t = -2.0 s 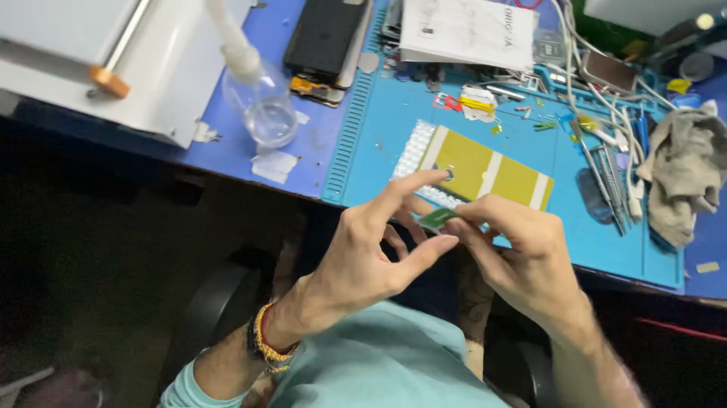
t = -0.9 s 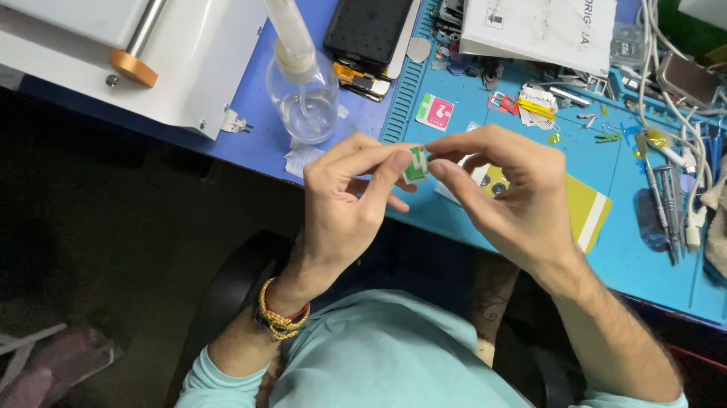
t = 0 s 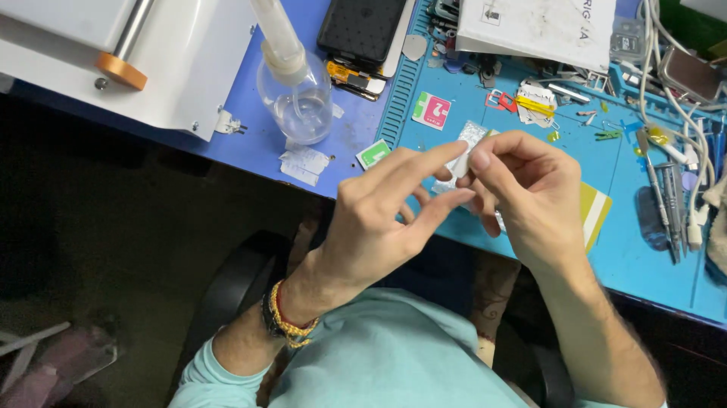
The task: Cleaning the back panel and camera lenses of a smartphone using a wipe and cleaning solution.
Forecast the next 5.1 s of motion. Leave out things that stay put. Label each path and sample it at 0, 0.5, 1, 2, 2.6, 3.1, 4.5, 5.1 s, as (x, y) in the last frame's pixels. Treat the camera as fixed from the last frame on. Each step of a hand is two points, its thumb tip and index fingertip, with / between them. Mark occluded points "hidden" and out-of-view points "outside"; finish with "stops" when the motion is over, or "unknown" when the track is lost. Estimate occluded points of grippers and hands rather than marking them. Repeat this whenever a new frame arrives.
small white cleaning wipe: (463, 165) (481, 187) (445, 199) (458, 244) (461, 255) (454, 261) (461, 288) (481, 252)
left hand: (463, 198)/(461, 149) (439, 179)/(446, 169) (435, 200)/(436, 190) (440, 251)/(449, 241) (449, 258)/(462, 248) (451, 287)/(454, 265) (457, 295)/(459, 284) (474, 246)/(475, 248)
right hand: (483, 154)/(479, 160) (497, 191)/(499, 176) (455, 225)/(461, 195) (463, 255)/(473, 243) (465, 270)/(470, 261) (464, 275)/(476, 271) (458, 289)/(468, 287) (481, 271)/(490, 256)

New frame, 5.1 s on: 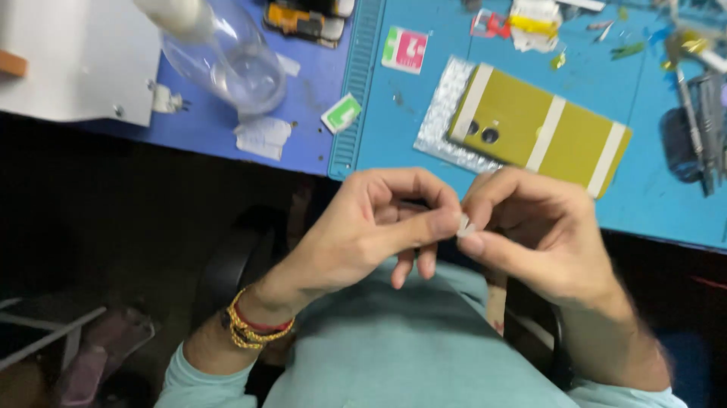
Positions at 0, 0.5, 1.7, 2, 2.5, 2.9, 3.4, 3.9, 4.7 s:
small white cleaning wipe: (463, 226) (467, 226) (507, 243) (587, 205) (542, 144) (513, 162) (513, 138) (496, 159) (492, 164)
left hand: (451, 224)/(456, 223) (441, 234)/(445, 224) (483, 243)/(481, 235) (468, 219)/(489, 116) (476, 182)/(500, 72) (472, 180)/(501, 72) (474, 177)/(497, 69) (474, 178)/(498, 74) (476, 185)/(498, 73)
right hand: (469, 244)/(476, 227) (476, 244)/(477, 227) (509, 244)/(520, 238) (586, 206)/(615, 185) (548, 140)/(550, 137) (521, 165)/(512, 163) (522, 139)/(518, 133) (492, 200)/(498, 164) (485, 216)/(491, 174)

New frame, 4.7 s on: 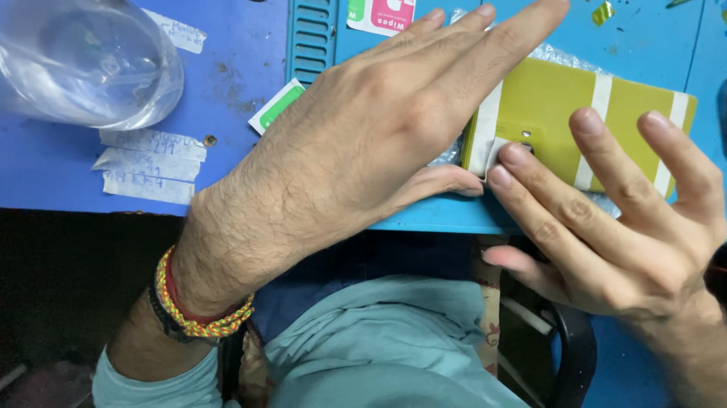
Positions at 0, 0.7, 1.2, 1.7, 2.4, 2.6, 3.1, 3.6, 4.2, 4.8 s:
small white cleaning wipe: (498, 156) (501, 167) (499, 168) (556, 185) (518, 187) (565, 199) (490, 166) (497, 160) (496, 168) (538, 163)
yellow-green smartphone with tape strips: (579, 127) (585, 130) (595, 136) (600, 133) (610, 136) (607, 132) (606, 133) (602, 134) (590, 136) (590, 135)
left hand: (476, 195)/(550, 0) (473, 190)/(543, 4) (473, 192)/(542, 23) (478, 186)/(518, 39) (477, 191)/(531, 14) (473, 191)/(534, 13) (481, 190)/(520, 4) (476, 189)/(511, 26) (474, 205)/(510, 37) (477, 215)/(508, 41)
right hand: (485, 238)/(494, 170) (535, 180)/(510, 170) (517, 181)/(497, 172) (595, 216)/(556, 199) (557, 206)/(519, 192) (607, 257)/(573, 209) (524, 171)/(492, 165) (537, 153)/(500, 143) (532, 181)/(497, 156) (621, 181)/(592, 148)

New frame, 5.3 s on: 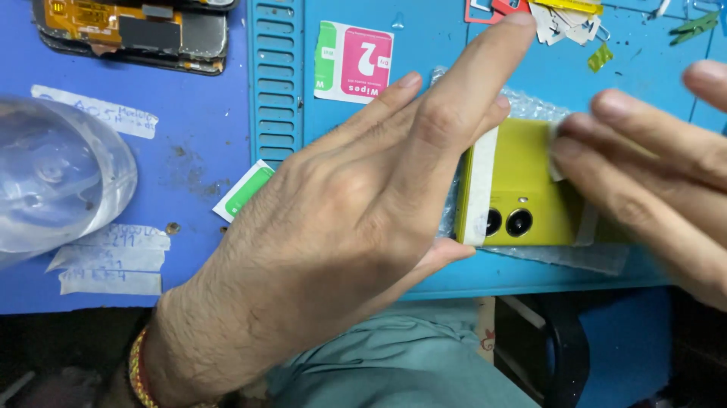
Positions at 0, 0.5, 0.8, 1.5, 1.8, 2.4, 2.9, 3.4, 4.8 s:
small white cleaning wipe: (556, 152) (559, 138) (486, 145) (497, 128) (586, 120) (504, 143) (501, 151) (579, 176) (564, 170)
yellow-green smartphone with tape strips: (582, 184) (577, 181) (577, 179) (584, 183) (584, 183) (605, 194) (611, 199) stops
left hand: (465, 252)/(488, 69) (464, 250)/(480, 60) (459, 252)/(471, 53) (465, 248)/(479, 58) (463, 254)/(498, 59) (469, 247)/(484, 63) stops
right hand: (591, 191)/(551, 143) (590, 187)/(556, 144) (596, 147)/(561, 127) (622, 166)/(580, 126) (640, 159)/(608, 111) (643, 157)/(596, 124) (632, 176)/(592, 150) (640, 192)/(583, 174) (625, 198)/(569, 165)

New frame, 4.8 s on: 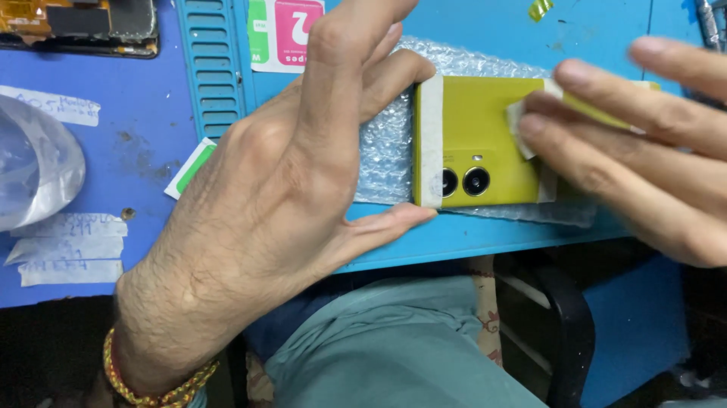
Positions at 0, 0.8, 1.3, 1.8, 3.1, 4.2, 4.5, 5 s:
small white cleaning wipe: (520, 128) (500, 135) (529, 182) (510, 161) (504, 186) (548, 226) (507, 203) (552, 204)
yellow-green smartphone with tape strips: (542, 142) (529, 140) (523, 139) (529, 141) (547, 143) (542, 146) stops
left hand: (419, 215)/(383, 2) (411, 218)/(383, 3) (407, 213)/outside (410, 210)/(384, 11) (416, 200)/outside (408, 201)/(375, 2) (405, 203)/(375, 6) (410, 206)/(376, 2)
right hand: (583, 152)/(523, 121) (570, 165)/(528, 138) (593, 218)/(547, 185) (569, 210)/(518, 180) (545, 220)/(506, 195) (589, 256)/(556, 225) (540, 217)/(503, 199) (596, 235)/(554, 203)

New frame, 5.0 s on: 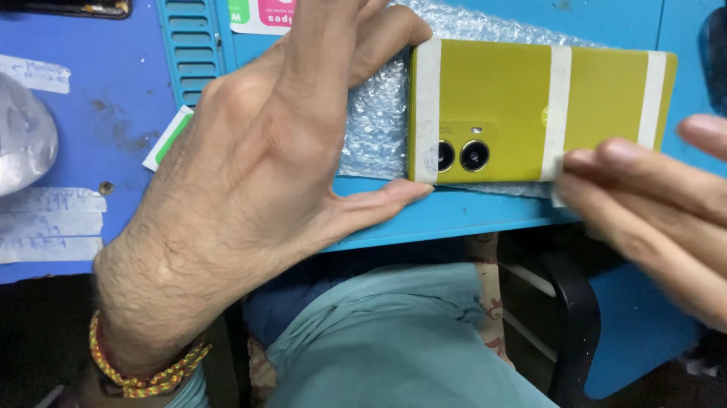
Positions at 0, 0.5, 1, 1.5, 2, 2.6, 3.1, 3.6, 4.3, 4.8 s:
small white cleaning wipe: (560, 184) (612, 141) (514, 131) (448, 105) (469, 115) (591, 82) (505, 98) (478, 121) (488, 126) (448, 162)
yellow-green smartphone with tape strips: (543, 112) (560, 117) (546, 113) (541, 108) (559, 114) (547, 117) (545, 119) (545, 113) (548, 117) (533, 115)
left hand: (410, 182)/outside (405, 192)/outside (408, 202)/outside (419, 197)/outside (422, 205)/outside (430, 213)/outside (432, 211)/outside (427, 210)/outside (423, 200)/outside (416, 196)/outside
right hand: (606, 215)/(561, 181) (642, 169)/(604, 141) (638, 151)/(594, 113) (649, 122)/(619, 97) (632, 126)/(592, 99) (615, 114)/(583, 91) (614, 100)/(579, 79) (629, 135)/(587, 99) (600, 148)/(560, 110) (589, 167)/(554, 128)

